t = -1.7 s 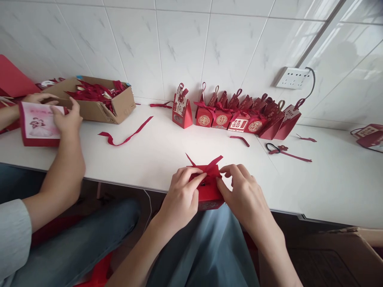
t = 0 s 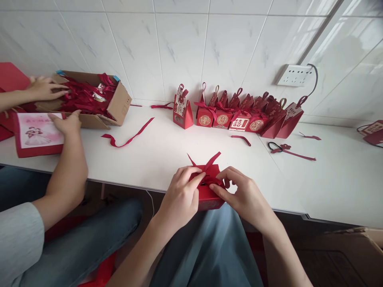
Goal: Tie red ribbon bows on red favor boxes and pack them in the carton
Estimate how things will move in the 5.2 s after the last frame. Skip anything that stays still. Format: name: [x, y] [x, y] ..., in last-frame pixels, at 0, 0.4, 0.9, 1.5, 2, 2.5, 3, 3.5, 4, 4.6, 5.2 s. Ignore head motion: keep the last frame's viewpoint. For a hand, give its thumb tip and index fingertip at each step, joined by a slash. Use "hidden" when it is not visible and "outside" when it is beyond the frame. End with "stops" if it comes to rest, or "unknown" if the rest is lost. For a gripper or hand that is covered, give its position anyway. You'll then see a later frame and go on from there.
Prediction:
left hand: [193, 184]/[208, 173] [192, 184]/[209, 173] [192, 184]/[209, 173] [192, 184]/[208, 173] [192, 184]/[208, 173] [191, 183]/[208, 173] [192, 184]/[207, 173] [191, 183]/[207, 173] [190, 183]/[207, 170] [190, 180]/[185, 191] [190, 181]/[188, 182]
right hand: [214, 184]/[217, 187] [218, 181]/[221, 187] [222, 179]/[217, 175] [217, 182]/[219, 186] [216, 184]/[218, 180] [219, 179]/[220, 184] [214, 187]/[224, 188] [219, 182]/[226, 192] [220, 180]/[219, 181] [217, 176]/[226, 193] [222, 173]/[228, 188]

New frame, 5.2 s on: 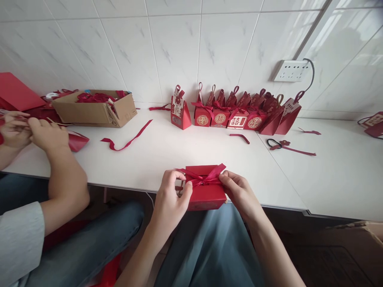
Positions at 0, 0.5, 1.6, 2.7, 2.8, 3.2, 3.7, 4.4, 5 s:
red favor box with ribbon bow: [204, 189] [204, 189] [209, 194] [211, 192] [211, 192] [212, 191] [209, 188] stops
left hand: [188, 181]/[186, 183] [191, 181]/[186, 191] [190, 183]/[199, 179] [190, 182]/[210, 177] [191, 182]/[212, 174] [192, 181]/[212, 173] [193, 181]/[211, 170] [193, 178]/[189, 183] [194, 177]/[186, 188]
right hand: [220, 172]/[226, 187] [220, 173]/[226, 189] [203, 168]/[203, 173] [214, 155]/[219, 159] [205, 155]/[210, 155] [224, 161]/[224, 162] [218, 183]/[214, 182] [223, 176]/[222, 183] [226, 172]/[230, 176]

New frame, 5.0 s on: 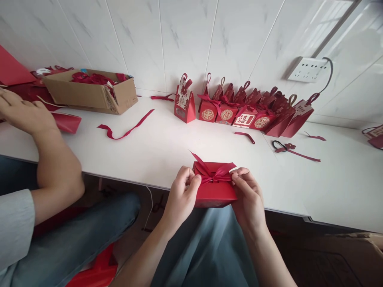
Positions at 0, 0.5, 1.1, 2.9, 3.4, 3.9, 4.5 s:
red favor box with ribbon bow: [214, 185] [213, 186] [215, 186] [204, 177] [201, 190] [207, 194] outside
left hand: [198, 174]/[189, 186] [197, 173]/[189, 185] [200, 175]/[192, 187] [201, 197]/[196, 170] [225, 222]/[177, 176] unknown

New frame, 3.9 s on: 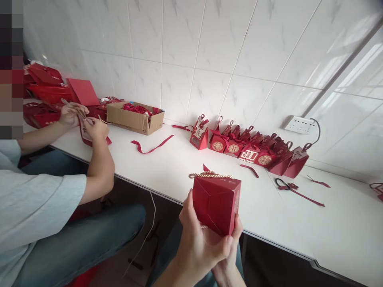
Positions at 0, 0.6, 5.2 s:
red favor box with ribbon bow: [216, 204] outside hidden
right hand: [235, 209]/[215, 202] outside [229, 173]/[227, 172]

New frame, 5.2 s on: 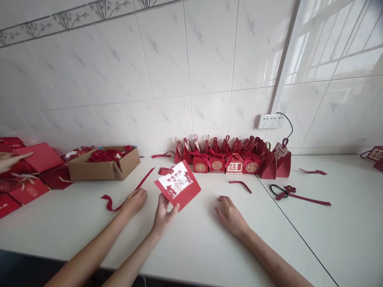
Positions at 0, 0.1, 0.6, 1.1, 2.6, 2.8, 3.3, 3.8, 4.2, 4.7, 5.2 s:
red favor box with wedding couple card: hidden [190, 214] [198, 224] [200, 244] [197, 255] [197, 255] [196, 253] [196, 259] [204, 282] [205, 252] outside
right hand: [219, 204]/[217, 201] [224, 199]/[221, 198] [191, 206]/[189, 191] [193, 207]/[200, 214] [206, 224]/[207, 222] [204, 223]/[209, 225] [202, 223]/[201, 226] [202, 226]/[206, 234] [208, 243]/[208, 242] unknown

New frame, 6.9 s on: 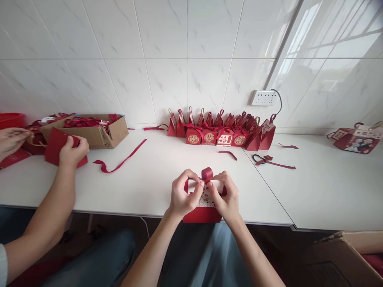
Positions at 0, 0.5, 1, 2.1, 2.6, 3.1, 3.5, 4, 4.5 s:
red favor box with wedding couple card: [203, 203] [204, 201] [205, 202] [204, 203] [213, 192] [223, 212] [204, 213] [215, 231] [212, 272]
left hand: [202, 182]/[199, 185] [202, 184]/[200, 184] [201, 177]/[199, 179] [199, 183]/[203, 164] [200, 217]/[189, 189] [218, 247]/[194, 201] [184, 216]/[183, 191] [161, 215]/[185, 224] [205, 225]/[201, 214]
right hand: [209, 182]/[210, 185] [209, 182]/[210, 185] [210, 182]/[210, 184] [211, 180]/[210, 185] [246, 179]/[244, 181] [253, 194]/[238, 194] [229, 202]/[226, 215] [243, 200]/[249, 218] [223, 207]/[233, 227]

